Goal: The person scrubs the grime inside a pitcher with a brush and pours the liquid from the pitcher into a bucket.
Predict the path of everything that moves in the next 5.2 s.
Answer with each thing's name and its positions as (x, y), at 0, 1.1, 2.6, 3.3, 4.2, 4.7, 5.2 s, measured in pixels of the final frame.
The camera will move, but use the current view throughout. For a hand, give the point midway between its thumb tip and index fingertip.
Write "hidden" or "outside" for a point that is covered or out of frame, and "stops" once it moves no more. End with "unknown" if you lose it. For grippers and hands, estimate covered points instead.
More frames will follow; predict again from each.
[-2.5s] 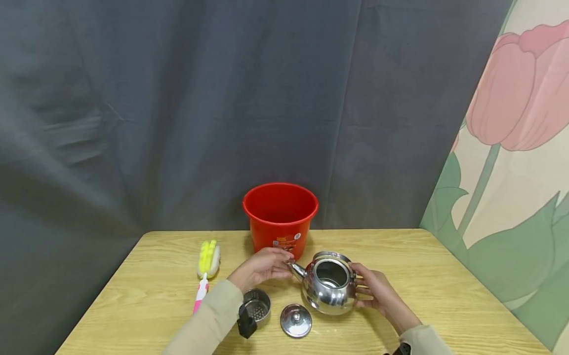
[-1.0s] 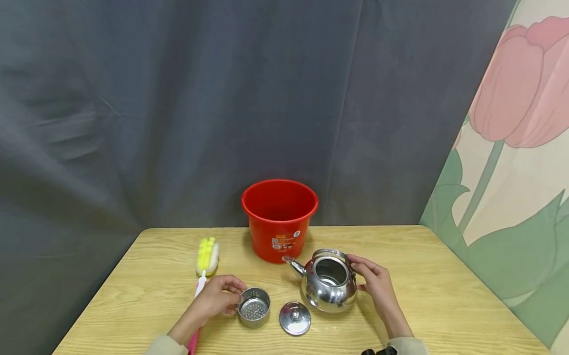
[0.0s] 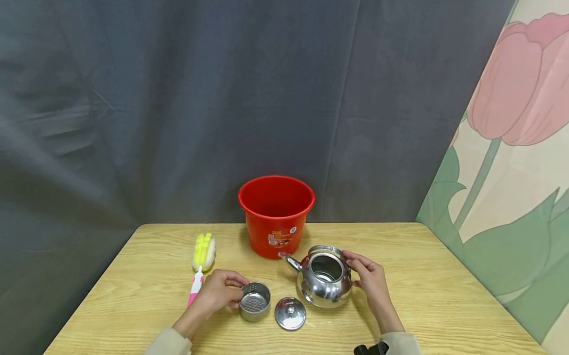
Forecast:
round metal strainer basket: (254, 301) (285, 277) (329, 260) (331, 265) (328, 266) stops
left hand: (252, 290) (281, 265) (325, 248) (327, 253) (325, 258) stops

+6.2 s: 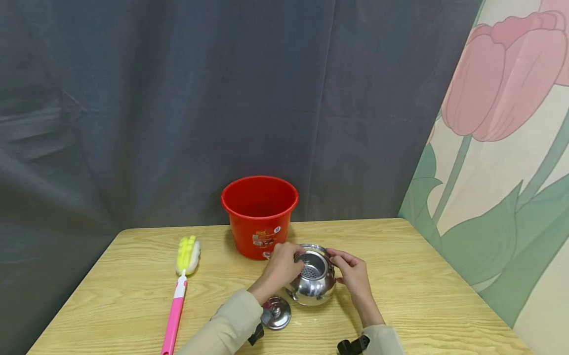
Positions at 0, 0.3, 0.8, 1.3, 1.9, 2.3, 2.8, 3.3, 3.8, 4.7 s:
left hand: (310, 257) (309, 255) (302, 253) (293, 263) (287, 287) (286, 305) (287, 312) (285, 315) (289, 317) (296, 316)

